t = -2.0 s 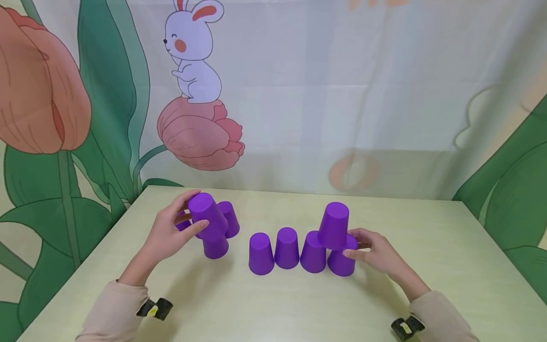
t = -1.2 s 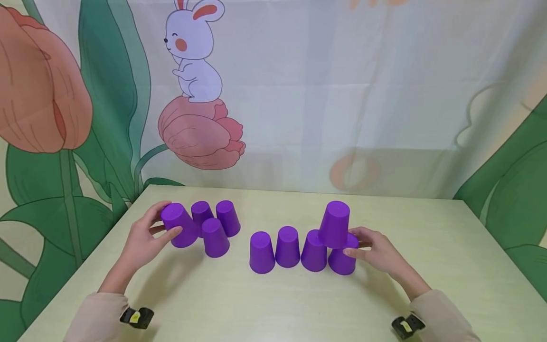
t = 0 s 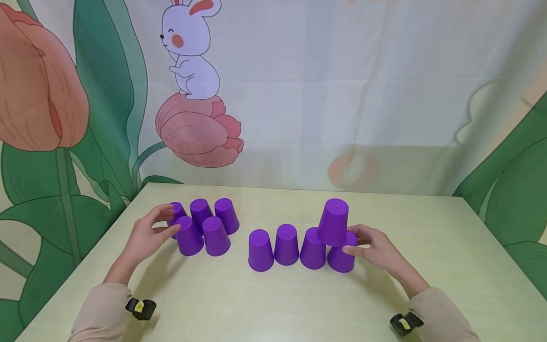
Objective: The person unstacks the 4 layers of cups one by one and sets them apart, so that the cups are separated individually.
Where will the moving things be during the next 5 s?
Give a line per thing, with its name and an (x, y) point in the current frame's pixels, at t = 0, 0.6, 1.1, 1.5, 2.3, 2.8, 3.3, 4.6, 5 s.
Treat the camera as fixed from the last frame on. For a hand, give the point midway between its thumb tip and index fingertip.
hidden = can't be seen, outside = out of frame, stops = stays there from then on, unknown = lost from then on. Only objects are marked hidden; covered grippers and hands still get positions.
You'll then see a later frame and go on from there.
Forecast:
purple plastic cup: (333, 222) (333, 222) (333, 222) (333, 222) (333, 222) (333, 222) (332, 223) (290, 217) (269, 216)
left hand: (186, 212) (211, 201) (249, 202) (280, 203) (319, 207) (332, 208) (332, 209) (291, 205) (270, 204)

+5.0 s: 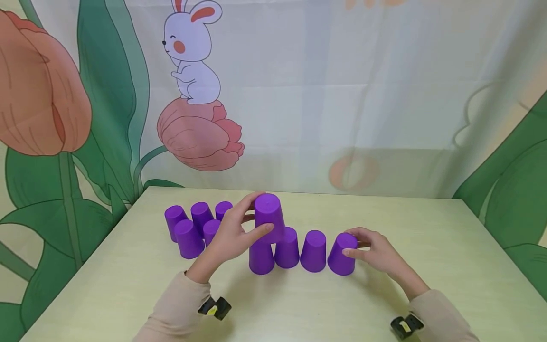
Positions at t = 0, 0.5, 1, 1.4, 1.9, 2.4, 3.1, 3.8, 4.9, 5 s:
purple plastic cup: (269, 219) (237, 217) (202, 213) (173, 211) (152, 215) (154, 227) (161, 238) (164, 234) stops
left hand: (271, 207) (239, 205) (205, 201) (178, 200) (160, 205) (158, 216) (165, 228) (159, 219) (198, 210) (203, 210)

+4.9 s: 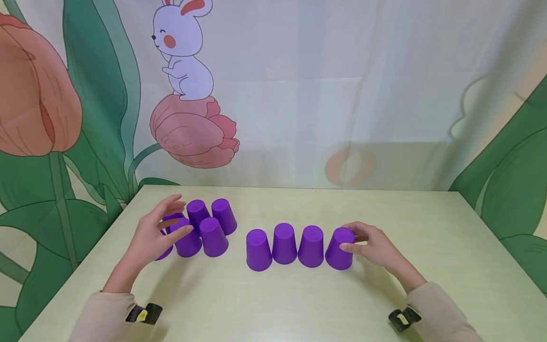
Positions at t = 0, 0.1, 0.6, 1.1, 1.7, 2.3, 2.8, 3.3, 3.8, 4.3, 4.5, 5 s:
purple plastic cup: (258, 250) (258, 250) (258, 250) (258, 250) (259, 250) (253, 249) (233, 253) (213, 256) (201, 260) stops
left hand: (194, 208) (199, 209) (222, 218) (247, 230) (260, 233) (253, 232) (233, 236) (213, 240) (203, 243) (201, 236) (207, 230) (242, 215)

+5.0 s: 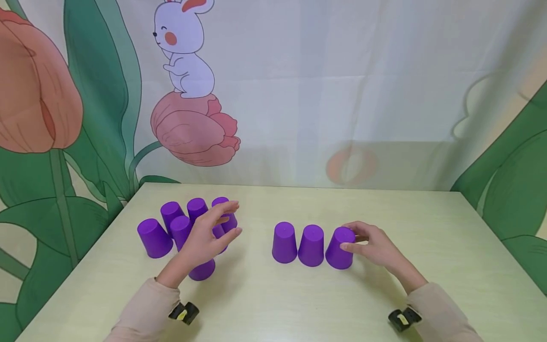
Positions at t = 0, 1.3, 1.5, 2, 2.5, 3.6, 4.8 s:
purple plastic cup: (284, 242) (285, 242) (285, 242) (280, 240) (270, 240) (214, 234) (153, 244)
left hand: (242, 214) (286, 226) (287, 227) (282, 225) (273, 224) (219, 217) (164, 225)

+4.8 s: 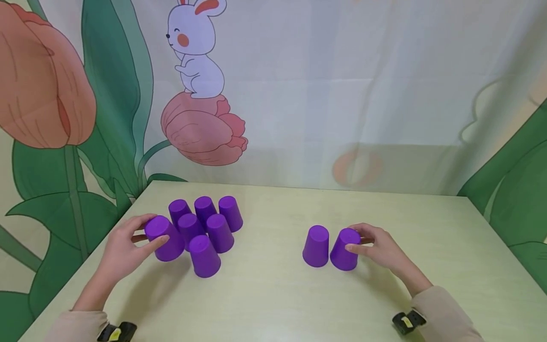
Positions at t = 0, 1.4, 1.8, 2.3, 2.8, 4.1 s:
purple plastic cup: (164, 238) (177, 254) stops
left hand: (173, 222) (181, 232) (179, 222) (202, 212) (237, 211) (312, 226)

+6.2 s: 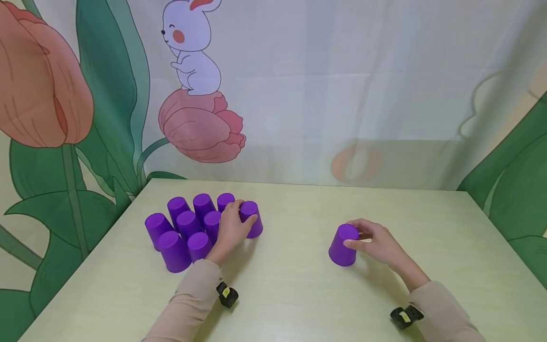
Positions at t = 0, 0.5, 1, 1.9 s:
purple plastic cup: (344, 245) (343, 244) (325, 225) (293, 212)
right hand: (339, 228) (337, 227) (321, 211) (289, 198)

